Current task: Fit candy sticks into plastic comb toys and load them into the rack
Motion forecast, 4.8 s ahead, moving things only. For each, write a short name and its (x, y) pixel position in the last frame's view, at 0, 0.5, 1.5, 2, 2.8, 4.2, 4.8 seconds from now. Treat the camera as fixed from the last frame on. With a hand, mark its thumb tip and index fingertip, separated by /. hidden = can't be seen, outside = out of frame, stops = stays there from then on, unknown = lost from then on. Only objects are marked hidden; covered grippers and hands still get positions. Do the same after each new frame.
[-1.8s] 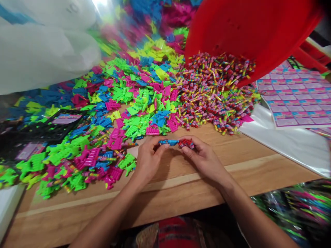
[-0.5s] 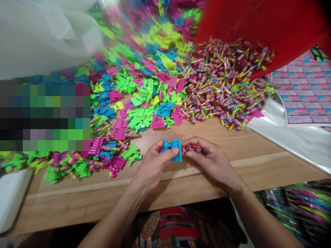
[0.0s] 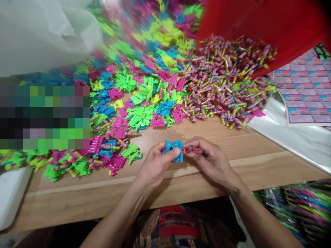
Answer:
blue plastic comb toy: (174, 150) (177, 150) hidden hidden (75, 140) stops
pink plastic comb toy: (158, 121) (158, 121) (158, 121) (161, 129) (168, 145) hidden (83, 151)
small bunch of candy sticks: (193, 149) (198, 151) (223, 130) (197, 146) (189, 147) (193, 137) (186, 141)
left hand: (184, 148)/(178, 148) (187, 150)/(181, 149) (97, 122)/(69, 104) (159, 126)/(158, 115) (177, 145)/(172, 144) (127, 115)/(121, 109) (160, 124)/(157, 117)
right hand: (187, 150)/(182, 149) (190, 153)/(186, 151) (213, 132)/(212, 121) (191, 148)/(187, 143) (182, 149)/(181, 152) (194, 140)/(192, 131) (187, 144)/(183, 140)

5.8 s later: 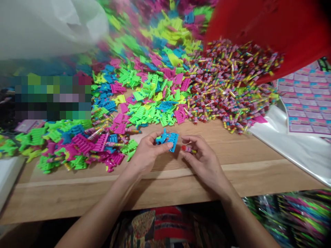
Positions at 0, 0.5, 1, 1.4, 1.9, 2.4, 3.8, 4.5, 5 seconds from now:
blue plastic comb toy: (169, 141) (171, 145) (173, 148) (170, 148) (126, 134) (98, 138) stops
small bunch of candy sticks: (188, 149) (182, 148) (182, 151) (179, 150) (149, 139) hidden hidden hidden hidden
left hand: (177, 144)/(169, 134) (180, 146)/(175, 141) (182, 147)/(176, 146) (180, 147)/(175, 147) (139, 137)/(131, 132) (142, 114)/(140, 110) (185, 144)/(176, 139) (179, 146)/(171, 145) (110, 118)/(100, 104)
right hand: (182, 151)/(180, 139) (183, 149)/(178, 147) (184, 154)/(181, 152) (182, 152)/(178, 153) (183, 145)/(177, 134) (192, 129)/(187, 131) (184, 148)/(183, 145) (182, 151)/(177, 152) (194, 116)/(188, 114)

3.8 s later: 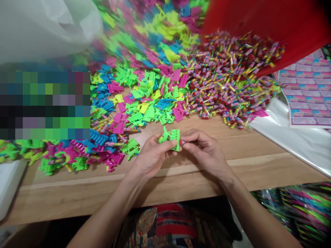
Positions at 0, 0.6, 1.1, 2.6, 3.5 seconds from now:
green plastic comb toy: (171, 138) (168, 141) hidden (120, 130) (120, 130)
green plastic comb toy: hidden hidden hidden (165, 132) (169, 140)
left hand: (183, 141)/(175, 137) (178, 143)/(170, 143) (106, 118)/(96, 104) (174, 136)/(170, 133) (180, 141)/(175, 142)
right hand: (183, 145)/(182, 143) (181, 149)/(176, 149) (193, 113)/(187, 111) (178, 143)/(173, 136) (180, 146)/(176, 143)

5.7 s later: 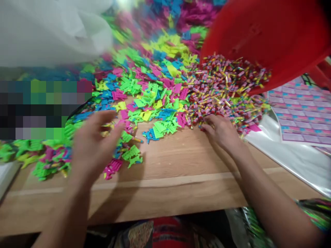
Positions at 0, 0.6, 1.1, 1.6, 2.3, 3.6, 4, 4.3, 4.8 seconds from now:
green plastic comb toy: (118, 138) (98, 136) (79, 133) stops
green plastic comb toy: hidden (162, 127) (168, 134) (169, 142) (172, 145) (149, 140) (123, 139) (101, 137) (101, 137)
blue plastic comb toy: (150, 135) (150, 135) (150, 135) (150, 135) (150, 135) (150, 135) (150, 135) (152, 132) (168, 145)
pink wrapped candy stick: hidden (194, 133) (179, 145) (179, 148) (180, 155) (166, 154) hidden hidden hidden
pink wrapped candy stick: hidden hidden hidden hidden hidden hidden hidden (200, 142) (181, 148)
right hand: (205, 124)/(204, 121) (196, 141)/(193, 129) (179, 148)/(176, 142) (179, 151)/(175, 146) (181, 153)/(179, 154) (181, 159)/(178, 152) (207, 132)/(202, 131) (201, 141)/(200, 144) (182, 152)/(177, 146)

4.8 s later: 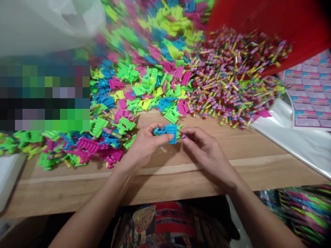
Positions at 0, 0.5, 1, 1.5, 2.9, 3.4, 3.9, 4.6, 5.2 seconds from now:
blue plastic comb toy: (168, 133) (171, 137) (171, 137) (172, 139) hidden (97, 126) stops
green plastic comb toy: (178, 132) (178, 132) (178, 132) (178, 132) (178, 132) (179, 130) (179, 136) (176, 138) (172, 140)
pink wrapped candy stick: (183, 136) (183, 141) (183, 142) (185, 145) hidden hidden hidden hidden hidden
pink wrapped candy stick: hidden hidden hidden hidden hidden (197, 134) (189, 141) (184, 145) (182, 143)
left hand: (176, 135)/(169, 132) (181, 138)/(173, 137) (178, 138)/(173, 139) (179, 138)/(176, 142) (152, 128)/(152, 124) (177, 135)/(172, 127) (189, 139)/(179, 134) (186, 141)/(178, 139) (182, 141)/(174, 139)
right hand: (184, 140)/(179, 134) (185, 141)/(177, 140) (185, 142)/(175, 141) (187, 144)/(177, 143) (207, 117)/(201, 119) (197, 135)/(195, 137) (189, 143)/(184, 141) (188, 145)/(186, 149) (184, 145)/(185, 149)

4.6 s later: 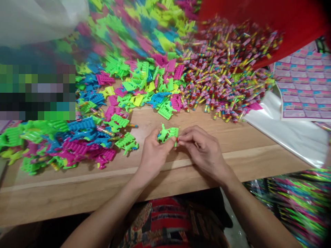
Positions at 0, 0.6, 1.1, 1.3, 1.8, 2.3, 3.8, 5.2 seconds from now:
green plastic comb toy: (169, 134) (164, 136) (168, 138) (168, 138) (164, 135) (168, 138) (161, 130) (171, 146)
pink wrapped candy stick: (177, 141) (174, 139) (179, 142) (179, 142) (172, 139) (180, 139) (256, 132) (255, 135)
left hand: (179, 137)/(172, 135) (174, 137)/(167, 135) (178, 139)/(172, 136) (178, 139)/(173, 136) (171, 138)/(167, 139) (177, 138)/(172, 136) (167, 131)/(155, 128) (184, 147)/(176, 144)
right hand: (182, 141)/(179, 145) (177, 141)/(178, 145) (180, 144)/(183, 146) (180, 145)/(183, 145) (180, 142)/(174, 146) (182, 141)/(185, 138) (243, 127)/(239, 122) (187, 150)/(180, 149)

